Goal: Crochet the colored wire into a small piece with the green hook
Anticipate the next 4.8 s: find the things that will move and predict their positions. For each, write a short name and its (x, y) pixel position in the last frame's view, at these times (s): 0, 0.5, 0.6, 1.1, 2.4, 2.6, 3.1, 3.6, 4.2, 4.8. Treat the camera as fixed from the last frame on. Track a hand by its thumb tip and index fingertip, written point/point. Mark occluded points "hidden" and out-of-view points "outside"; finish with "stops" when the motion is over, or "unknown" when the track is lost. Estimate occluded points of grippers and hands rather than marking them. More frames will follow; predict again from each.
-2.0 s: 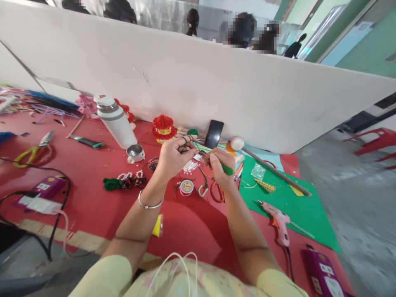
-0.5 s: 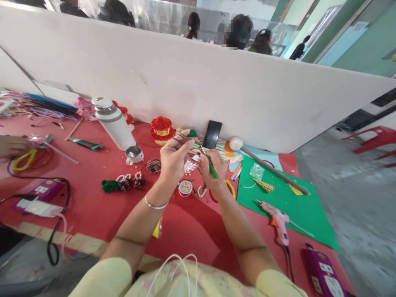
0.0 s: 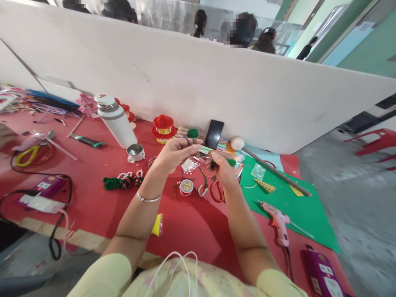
green crochet hook: (222, 158) (225, 160) (226, 160) (226, 160) (210, 166) (209, 166) (214, 166) (225, 164) (221, 162) (215, 166)
multicolored wire crochet piece: (208, 159) (207, 159) (206, 158) (205, 158) (199, 154) (201, 153) (198, 153) (200, 156) stops
left hand: (203, 148)/(203, 144) (198, 157)/(199, 152) (198, 158)/(198, 154) (196, 158)/(197, 156) (198, 151)/(198, 144) (202, 149)/(200, 134) (196, 151)/(196, 140) (197, 154)/(197, 146) (205, 153)/(202, 139) (200, 153)/(201, 143)
right hand: (211, 152)/(205, 162) (211, 154)/(206, 164) (210, 154)/(205, 162) (210, 154)/(202, 159) (200, 158)/(198, 158) (200, 159)/(198, 156) (201, 162)/(197, 156) (208, 159)/(201, 161) (210, 153)/(203, 162) (204, 167)/(200, 158)

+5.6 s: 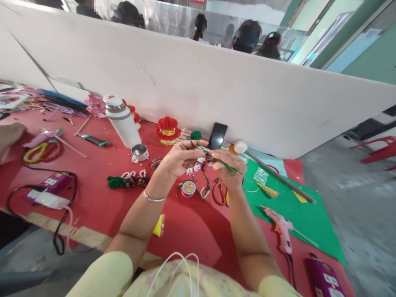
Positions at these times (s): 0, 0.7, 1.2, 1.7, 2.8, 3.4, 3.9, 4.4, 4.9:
right hand: (210, 168)/(210, 156) (212, 171)/(212, 159) (214, 169)/(214, 161) (221, 157)/(215, 157) (220, 161)/(217, 152) (218, 163)/(216, 153) (216, 168)/(214, 156) (214, 166)/(213, 155) (212, 164)/(212, 154)

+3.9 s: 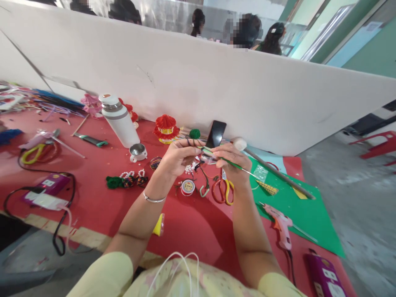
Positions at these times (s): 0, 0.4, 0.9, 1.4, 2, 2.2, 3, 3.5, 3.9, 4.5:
green crochet hook: (231, 163) (228, 162) (226, 162) (226, 159) (226, 157) (227, 158) (232, 163) (237, 159) (229, 163) (230, 162)
left hand: (204, 152)/(203, 146) (204, 151)/(204, 143) (205, 151)/(205, 141) (207, 147)/(204, 135) (205, 148)/(203, 140) (204, 148)/(202, 142) (200, 152)/(199, 148) (200, 148)/(197, 144) (207, 148)/(204, 146) (210, 152)/(208, 152)

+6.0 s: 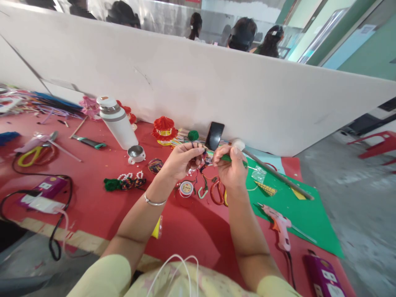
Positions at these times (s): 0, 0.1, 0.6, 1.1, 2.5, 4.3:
green crochet hook: (233, 161) (233, 161) (233, 161) (233, 161) (231, 159) (220, 162)
multicolored wire crochet piece: (205, 158) (205, 158) (206, 158) (206, 158) (213, 155) (207, 157)
left hand: (208, 148)/(199, 156) (209, 149)/(199, 156) (209, 149)/(200, 156) (209, 149)/(202, 155) (210, 150)/(205, 152) (209, 154)/(205, 132)
right hand: (231, 146)/(220, 155) (232, 145)/(220, 155) (229, 146)/(219, 156) (229, 146)/(218, 156) (231, 150)/(215, 159) (222, 161)/(206, 163)

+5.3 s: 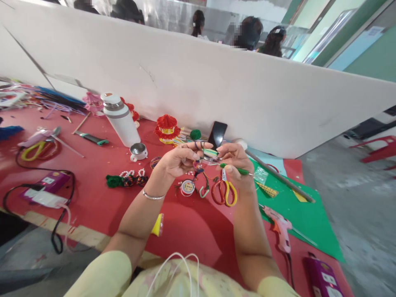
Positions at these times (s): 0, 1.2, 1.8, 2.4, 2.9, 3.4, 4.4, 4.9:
green crochet hook: (235, 169) (230, 160) (234, 161) stops
left hand: (199, 159)/(209, 147) (211, 158)/(210, 151) (207, 155)/(206, 147) stops
right hand: (224, 167)/(216, 169) (227, 150)/(215, 157) (226, 150)/(219, 163) (223, 151)/(217, 166) (225, 149)/(219, 164) (224, 150)/(218, 165) (223, 150)/(216, 165) (225, 149)/(218, 161)

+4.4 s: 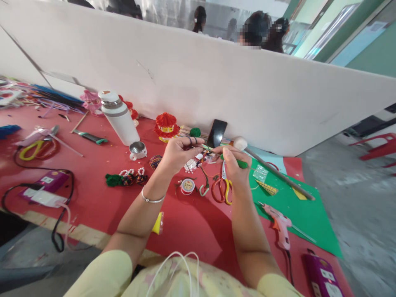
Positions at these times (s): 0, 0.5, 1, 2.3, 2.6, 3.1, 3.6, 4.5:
green crochet hook: (234, 161) (234, 159) (226, 155) (231, 155) (231, 155) (233, 158) (230, 159) (233, 163)
multicolored wire crochet piece: (207, 154) (208, 155) (209, 154) (216, 156) (215, 156) (214, 158) (212, 155) (211, 161)
left hand: (205, 150)/(205, 143) (206, 151)/(205, 143) (205, 150)/(205, 142) (214, 157)/(211, 135) (213, 157)/(211, 137) (213, 156)/(211, 137) (211, 155)/(212, 139) (207, 157)/(209, 145)
right hand: (224, 148)/(216, 164) (226, 147)/(218, 160) (224, 140)/(213, 154) (229, 142)/(219, 158) (228, 142)/(221, 159) (227, 145)/(220, 158) (227, 148)/(212, 157) (226, 153)/(217, 164)

